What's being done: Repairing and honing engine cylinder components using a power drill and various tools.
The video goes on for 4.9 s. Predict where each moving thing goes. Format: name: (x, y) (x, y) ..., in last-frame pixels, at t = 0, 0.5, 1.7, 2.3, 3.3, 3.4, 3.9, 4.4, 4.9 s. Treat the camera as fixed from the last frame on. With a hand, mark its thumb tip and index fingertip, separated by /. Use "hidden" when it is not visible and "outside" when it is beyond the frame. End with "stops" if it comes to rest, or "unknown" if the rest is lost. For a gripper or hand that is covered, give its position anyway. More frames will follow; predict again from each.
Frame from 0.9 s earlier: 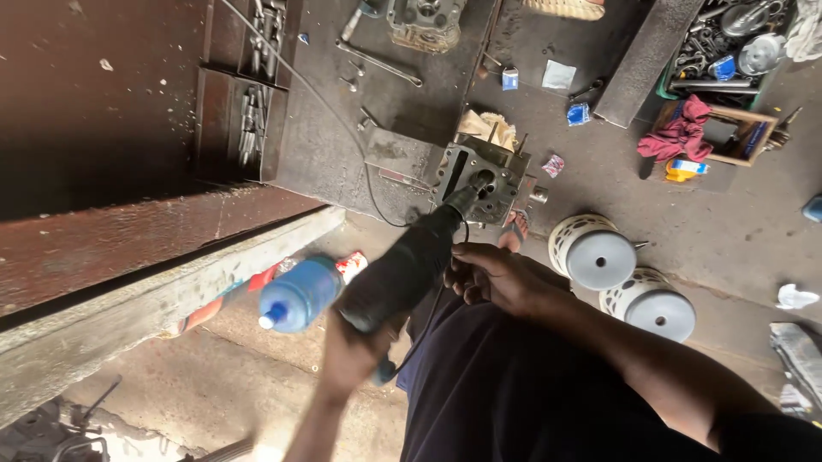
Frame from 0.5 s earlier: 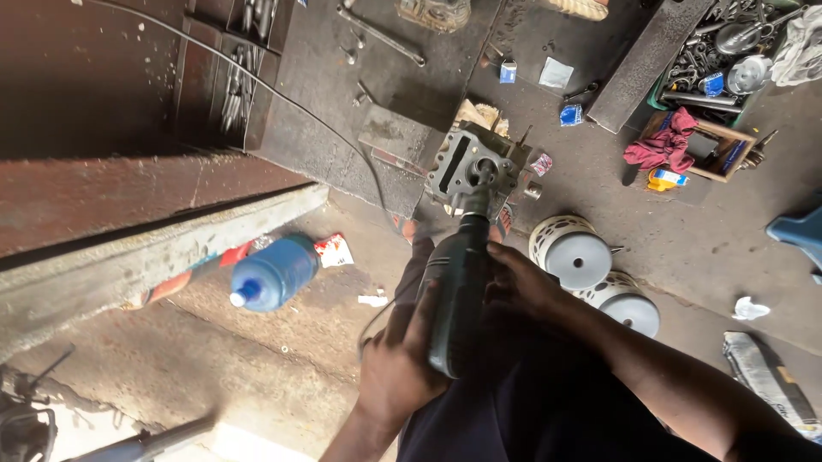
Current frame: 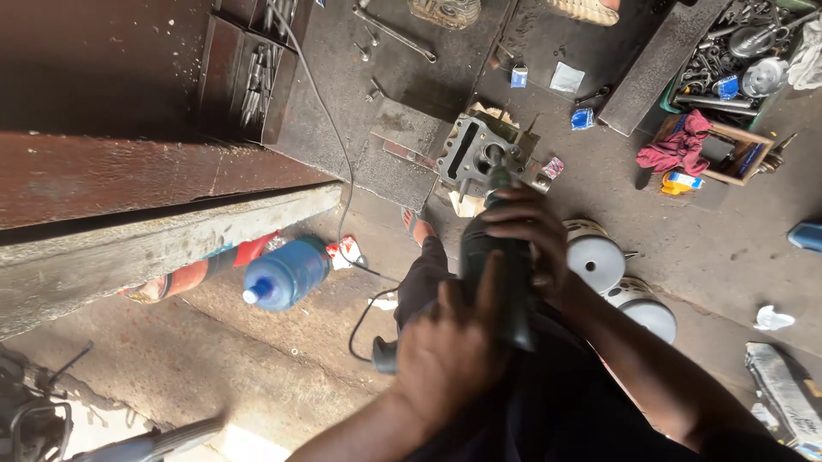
dark green corded power drill: (495, 269) (461, 285) (450, 283) (451, 284) (438, 284) (440, 281) (432, 282) (413, 273) (377, 221)
left hand: (493, 320)/(489, 250) (471, 346)/(430, 268) (461, 343)/(421, 275) (461, 339)/(424, 269) (445, 340)/(411, 274) (447, 335)/(417, 272) (439, 333)/(412, 270) (421, 319)/(408, 266) (377, 258)/(378, 234)
right hand: (537, 281)/(492, 229) (479, 329)/(438, 263) (462, 334)/(433, 260) (464, 329)/(434, 259) (442, 318)/(425, 257) (444, 313)/(429, 258) (434, 306)/(427, 252) (411, 289)/(415, 245) (388, 197)/(395, 186)

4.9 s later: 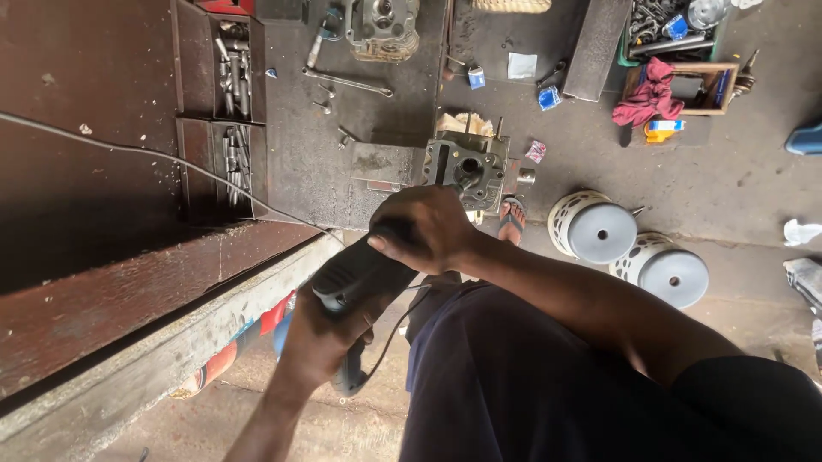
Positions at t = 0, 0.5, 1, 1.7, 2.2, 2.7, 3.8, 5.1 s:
dark green corded power drill: (372, 267) (384, 292) (392, 259) (527, 219) (383, 125) (527, 86) (386, 106) (459, 281)
left hand: (383, 302)/(377, 276) (404, 336)/(386, 287) (405, 300)/(381, 251) (565, 280)/(523, 187) (457, 97)/(422, 115) (620, 68)/(556, 69) (453, 96)/(428, 102) (455, 352)/(441, 282)
right hand: (375, 244)/(379, 227) (387, 277)/(389, 258) (408, 215)/(402, 219) (499, 176)/(470, 164) (444, 97)/(434, 78) (559, 86)/(521, 88) (440, 92)/(420, 89) (475, 276)/(445, 247)

